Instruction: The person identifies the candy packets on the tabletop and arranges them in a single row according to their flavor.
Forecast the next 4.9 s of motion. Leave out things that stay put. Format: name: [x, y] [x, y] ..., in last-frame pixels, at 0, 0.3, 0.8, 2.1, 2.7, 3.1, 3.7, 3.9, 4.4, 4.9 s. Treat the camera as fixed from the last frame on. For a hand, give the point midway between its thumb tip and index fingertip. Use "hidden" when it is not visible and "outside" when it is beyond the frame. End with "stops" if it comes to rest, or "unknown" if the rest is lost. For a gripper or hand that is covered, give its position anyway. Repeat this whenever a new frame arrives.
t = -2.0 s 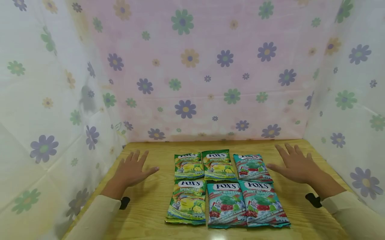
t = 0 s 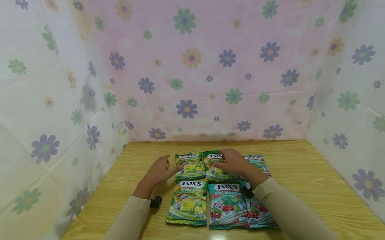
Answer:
green and yellow Fox's candy packet: [190, 167] [190, 167] [190, 167] [189, 166] [185, 161] [180, 158] [171, 155] [167, 154] [160, 155] [155, 158]
left hand: [171, 160] [173, 161] [176, 165] [175, 166] [171, 161] [166, 158] [155, 155] [152, 154] [144, 155] [138, 157]
right hand: [211, 162] [205, 161] [199, 162] [193, 166] [191, 161] [186, 159] [176, 157] [173, 158] [164, 159] [158, 163]

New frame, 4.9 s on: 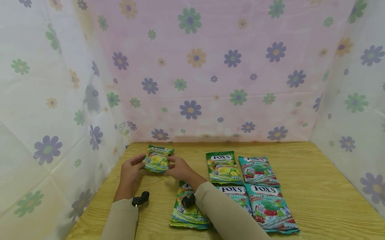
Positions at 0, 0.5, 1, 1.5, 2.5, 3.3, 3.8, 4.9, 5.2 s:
left hand: [141, 158] [137, 160] [138, 161] [143, 164] [143, 164] [147, 157] [153, 154] [179, 152] [185, 152]
right hand: [161, 165] [157, 167] [153, 167] [152, 167] [153, 168] [159, 164] [172, 154] [198, 154] [204, 154]

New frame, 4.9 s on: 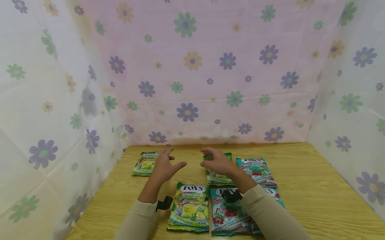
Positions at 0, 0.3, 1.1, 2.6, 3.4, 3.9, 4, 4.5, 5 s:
green and yellow Fox's candy packet: [221, 170] [221, 170] [221, 170] [221, 169] [220, 169] [219, 168] [218, 167] [216, 166] [213, 164]
left hand: [176, 154] [182, 154] [196, 159] [202, 163] [202, 162] [202, 161] [202, 161] [201, 159] [197, 157]
right hand: [195, 156] [201, 156] [218, 154] [225, 160] [224, 159] [224, 157] [224, 157] [223, 155] [219, 153]

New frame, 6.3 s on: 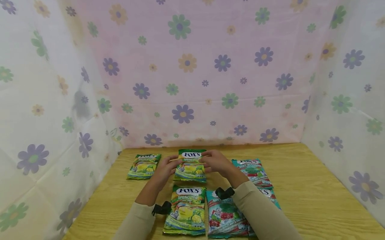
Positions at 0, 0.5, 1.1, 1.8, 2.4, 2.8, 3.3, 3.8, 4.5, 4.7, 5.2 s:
green and yellow Fox's candy packet: [191, 165] [182, 165] [174, 166] [169, 165] [164, 165] [160, 166] stops
left hand: [176, 158] [167, 158] [160, 157] [154, 156] [151, 156] [146, 156] [145, 156] [146, 156] [151, 158] [153, 159] [160, 163]
right hand: [196, 157] [186, 157] [178, 159] [171, 160] [166, 161] [162, 163] [160, 164] [162, 165] [164, 163] [165, 164] [171, 166]

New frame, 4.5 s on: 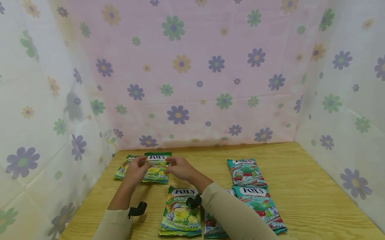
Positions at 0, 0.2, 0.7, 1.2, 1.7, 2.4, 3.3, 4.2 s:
green and yellow Fox's candy packet: [182, 211] [182, 211] [182, 211] [182, 211] [182, 211] [182, 211] [182, 211] [181, 201]
left hand: [147, 159] [149, 160] [155, 165] [162, 175] [164, 184] [164, 191] [166, 200] [165, 189]
right hand: [159, 165] [160, 165] [166, 167] [182, 171] [193, 178] [197, 188] [192, 195] [191, 185]

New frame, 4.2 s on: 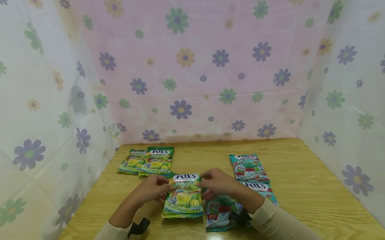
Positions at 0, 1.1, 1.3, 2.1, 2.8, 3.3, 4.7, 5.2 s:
green and yellow Fox's candy packet: [184, 195] [186, 177] [187, 175] [187, 163] [186, 159] [185, 161] [185, 164] [185, 165]
left hand: [168, 184] [170, 168] [170, 167] [173, 156] [171, 154] [170, 157] [169, 161] [168, 160]
right hand: [194, 180] [196, 167] [196, 166] [197, 157] [195, 153] [194, 158] [192, 162] [192, 163]

